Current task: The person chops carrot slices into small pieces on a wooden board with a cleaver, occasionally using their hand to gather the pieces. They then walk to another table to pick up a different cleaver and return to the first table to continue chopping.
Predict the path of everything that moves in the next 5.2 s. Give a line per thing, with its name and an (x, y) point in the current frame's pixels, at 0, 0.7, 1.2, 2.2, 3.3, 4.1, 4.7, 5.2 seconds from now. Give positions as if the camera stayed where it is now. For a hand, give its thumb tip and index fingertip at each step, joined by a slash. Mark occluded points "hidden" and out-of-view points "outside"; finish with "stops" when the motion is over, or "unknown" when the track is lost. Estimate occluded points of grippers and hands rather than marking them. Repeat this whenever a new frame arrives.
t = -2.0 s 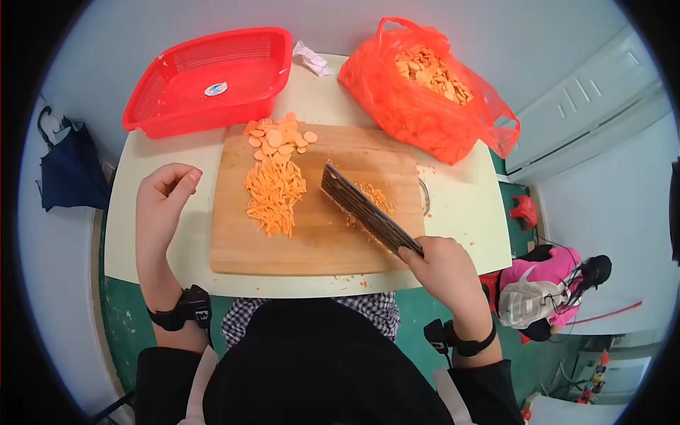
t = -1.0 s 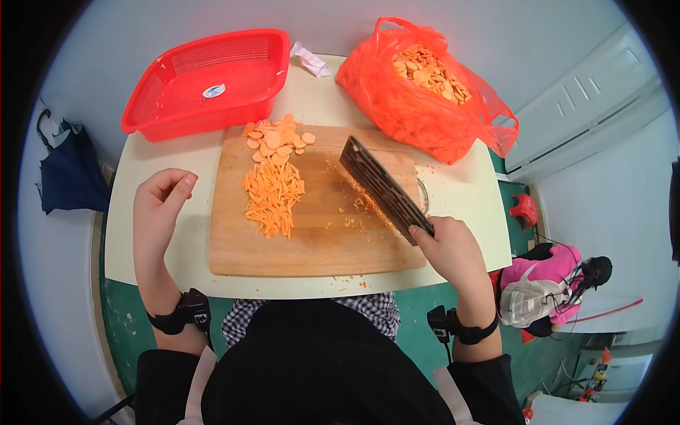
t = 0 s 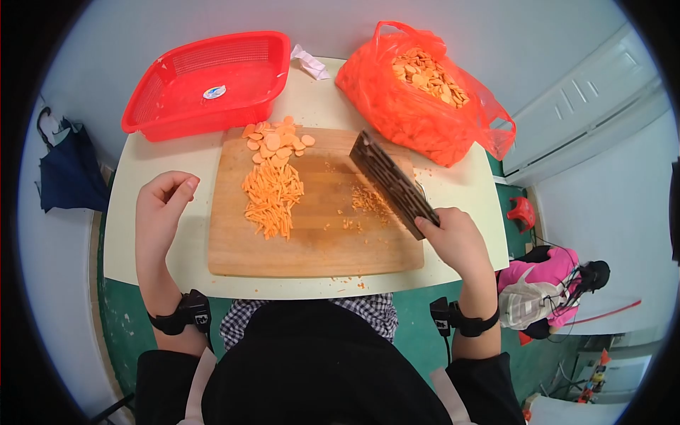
black patterned cleaver: (392, 182) (371, 199) (368, 202) (383, 202) (385, 190) (386, 187) (390, 183) (382, 188)
right hand: (418, 220)/(431, 234) (403, 236)/(419, 249) (400, 242)/(416, 255) (413, 243)/(427, 257) (415, 225)/(427, 237) (414, 226)/(426, 238) (419, 221)/(429, 232) (411, 227)/(421, 235)

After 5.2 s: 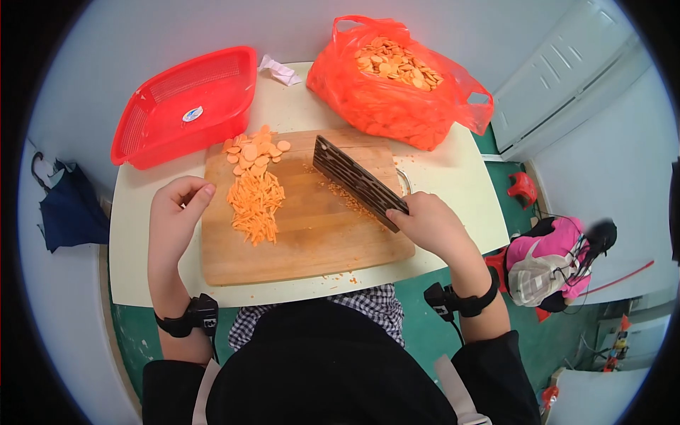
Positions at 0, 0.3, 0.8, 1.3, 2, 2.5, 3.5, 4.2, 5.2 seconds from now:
black patterned cleaver: (358, 181) (351, 185) (355, 185) (372, 172) (353, 177) (359, 178) (359, 181) (364, 181) (368, 177)
handful of carrot strips: hidden hidden hidden hidden hidden hidden (247, 218) (343, 190) (342, 194)
left hand: (209, 187)/(209, 191) (225, 191)/(223, 195) (224, 194)/(221, 198) unknown
right hand: (392, 216)/(405, 222) (386, 216)/(402, 223) (392, 218)/(404, 224) (402, 202)/(416, 212) (389, 212)/(403, 220) (393, 214)/(409, 222) (391, 218)/(406, 226) (394, 217)/(406, 226) (397, 216)/(408, 227)

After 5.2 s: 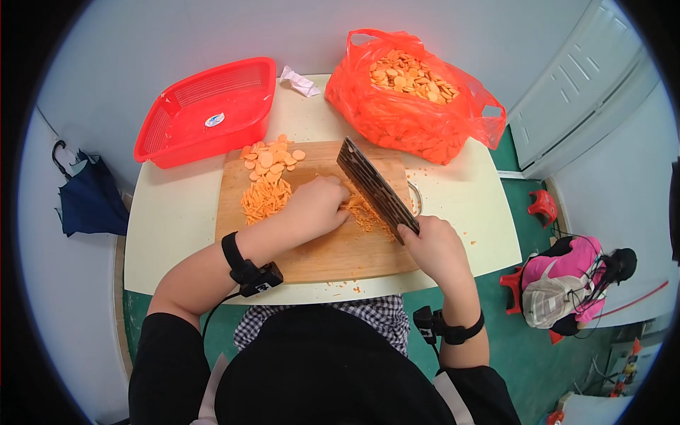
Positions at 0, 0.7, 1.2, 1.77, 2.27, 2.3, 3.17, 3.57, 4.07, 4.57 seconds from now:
black patterned cleaver: (376, 188) (374, 189) (364, 193) (366, 196) (368, 192) (368, 190) (366, 197) (366, 195) (365, 197) (384, 192)
handful of carrot strips: (352, 204) (357, 209) (358, 213) stops

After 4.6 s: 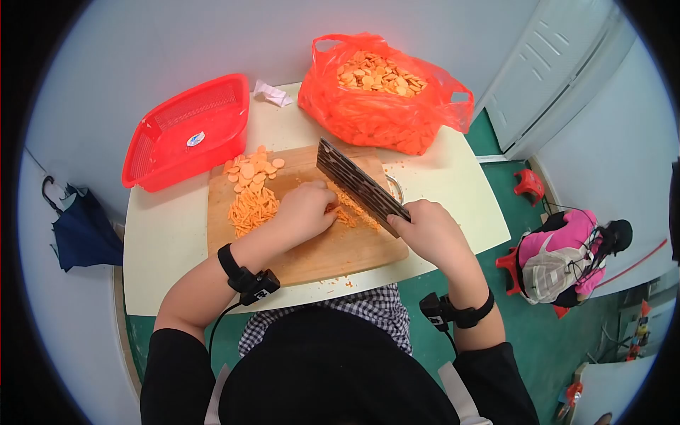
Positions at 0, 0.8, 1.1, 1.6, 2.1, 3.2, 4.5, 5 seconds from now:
black patterned cleaver: (361, 186) (357, 185) (347, 194) (344, 194) (343, 193) (344, 193) (337, 193) (335, 193)
left hand: (332, 213)/(332, 204) (334, 215)/(326, 207) (333, 215)/(326, 213) (332, 213)/(325, 214) (332, 214)/(326, 212) (333, 211)/(327, 211) (327, 220)/(321, 218) (328, 217)/(322, 215)
right hand: (393, 217)/(407, 229) (388, 218)/(403, 229) (384, 225)/(397, 232) (379, 227)/(394, 233) (380, 225)/(395, 231) (379, 223)/(395, 231) (372, 224)/(389, 232) (371, 223)/(387, 230)

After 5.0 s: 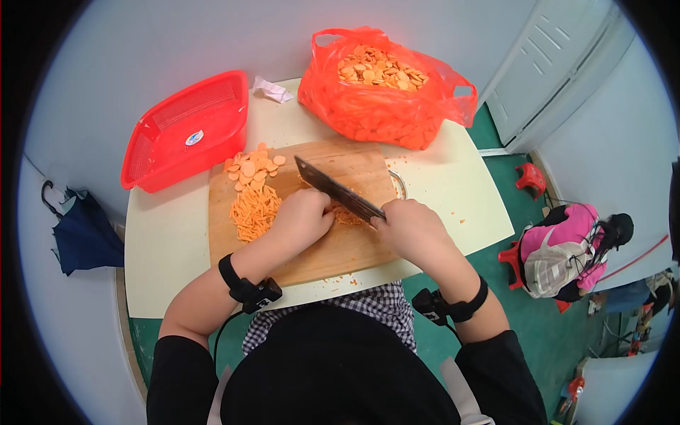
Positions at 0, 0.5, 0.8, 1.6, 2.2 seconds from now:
black patterned cleaver: (338, 190) (334, 192) (364, 167) (374, 140) (378, 143)
left hand: (331, 215)/(324, 213) (332, 216)/(326, 213) (301, 193)/(318, 151) (324, 209)/(368, 193) (312, 204)/(352, 179)
right hand: (375, 221)/(392, 226) (371, 223)/(388, 228) (394, 200)/(407, 214) (396, 167)/(397, 177) (401, 176)/(404, 187)

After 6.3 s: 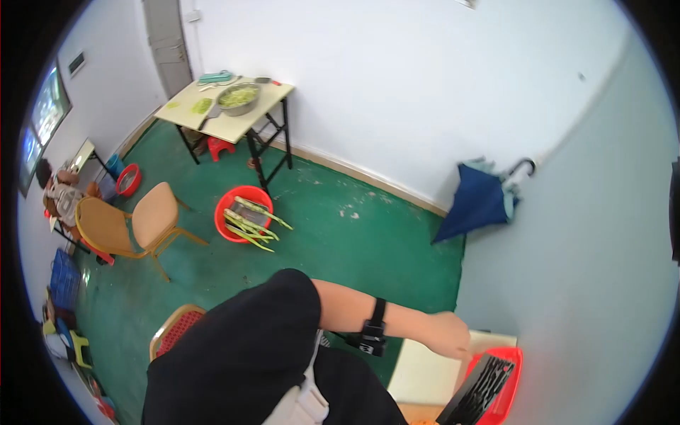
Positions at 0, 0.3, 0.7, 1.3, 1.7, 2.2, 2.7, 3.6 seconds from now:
black patterned cleaver: (477, 391) (400, 245) (314, 167) (225, 127) (215, 123) (208, 120) (201, 114) (202, 112)
plain steel cleaver: (214, 112) (214, 112) (214, 112) (214, 112) (214, 112) (215, 109) (217, 111) (202, 90)
left hand: (453, 336)/(436, 329) (324, 208)/(315, 218) (222, 183)/(220, 196) (182, 146)/(181, 157) (193, 134)/(191, 140) (205, 128)/(202, 126) (204, 128)/(202, 130) (187, 104)/(191, 104)
right hand: (457, 412)/(455, 418) (404, 291)/(405, 297) (329, 192)/(330, 185) (230, 135)/(235, 129) (211, 129)/(222, 126) (198, 124)/(209, 125) (189, 116)/(200, 119) (192, 117)/(202, 118)

